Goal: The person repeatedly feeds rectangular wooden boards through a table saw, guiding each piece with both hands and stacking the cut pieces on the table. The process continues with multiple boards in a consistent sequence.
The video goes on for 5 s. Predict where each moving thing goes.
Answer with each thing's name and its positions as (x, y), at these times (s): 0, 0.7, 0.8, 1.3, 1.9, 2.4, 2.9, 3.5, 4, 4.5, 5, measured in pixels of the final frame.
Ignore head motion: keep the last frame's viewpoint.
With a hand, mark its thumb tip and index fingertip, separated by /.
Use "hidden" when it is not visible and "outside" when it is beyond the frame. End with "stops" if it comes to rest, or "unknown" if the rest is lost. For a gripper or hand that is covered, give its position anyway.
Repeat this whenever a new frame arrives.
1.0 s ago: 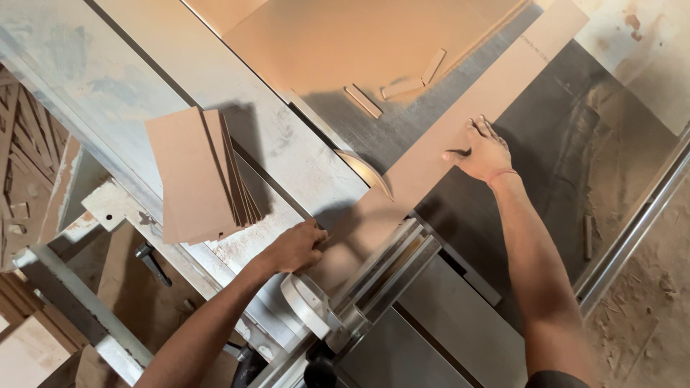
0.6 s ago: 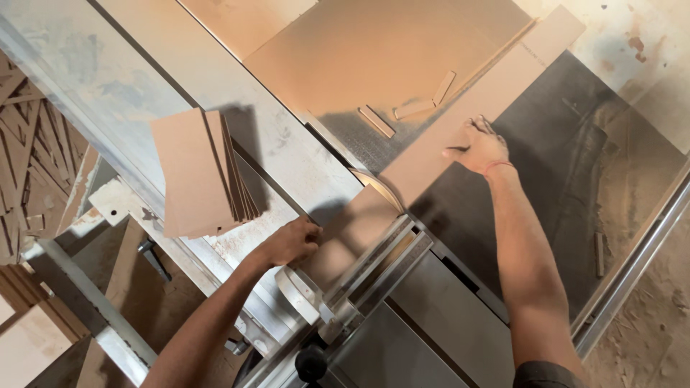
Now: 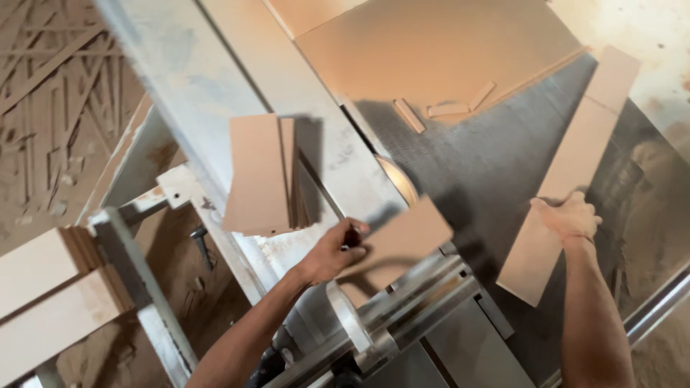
long wooden board strip: (569, 175) (534, 187) (499, 195) (481, 200) (482, 199) (514, 169) (549, 217) (559, 211) (473, 221) (436, 228) (435, 227)
cut rectangular wooden piece: (397, 244) (259, 166) (259, 166) (259, 166) (259, 166) (259, 166) (259, 166) hidden hidden hidden hidden
cut rectangular wooden piece: hidden hidden hidden hidden hidden (393, 256) (393, 255) (255, 164) (263, 162) stops
left hand: (361, 252)/(362, 233) (365, 219)/(367, 210) (387, 223)/(390, 221) (363, 253)/(357, 257) (362, 261)/(358, 251) (363, 262)/(359, 254) (370, 259)/(366, 249) (232, 184)/(226, 166) (389, 225)/(392, 228) (372, 257)/(371, 245) (364, 268)/(358, 252)
right hand: (532, 201)/(575, 201) (533, 213)/(523, 215) (520, 220)/(508, 229) (507, 191)/(532, 170) (497, 195)/(527, 165) (502, 192)/(530, 163) (538, 227)/(549, 216) (563, 215)/(565, 224) (498, 233)/(488, 235) (506, 191)/(528, 165) (491, 202)/(511, 172)

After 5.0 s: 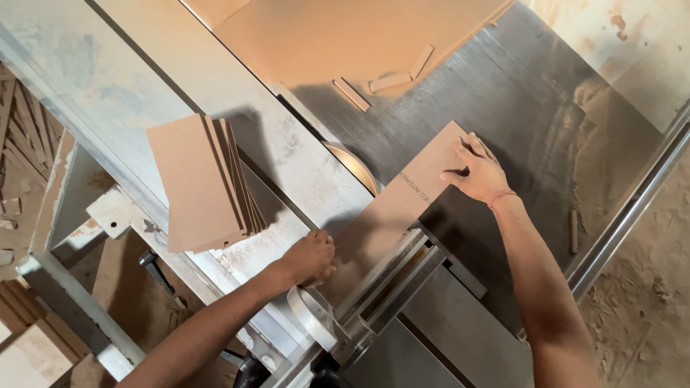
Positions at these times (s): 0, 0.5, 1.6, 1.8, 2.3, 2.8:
long wooden board strip: (394, 213) (427, 169) (479, 208) (486, 196) (410, 189) (359, 248)
cut rectangular wooden piece: hidden (359, 245) (281, 189) (200, 171) (191, 182) (191, 182)
sliding saw table with crosscut fence: (295, 200) (301, 204) (278, 210) stops
left hand: (330, 270)/(321, 254) (332, 267)/(319, 254) (253, 205)/(249, 192) (176, 192)/(168, 181) (268, 226)/(269, 218) (329, 258)/(324, 251)
right hand: (444, 177)/(458, 143) (439, 171)/(457, 138) (473, 169)/(514, 160) (516, 147)/(516, 151) (447, 178)/(456, 164) (468, 239)/(469, 234)

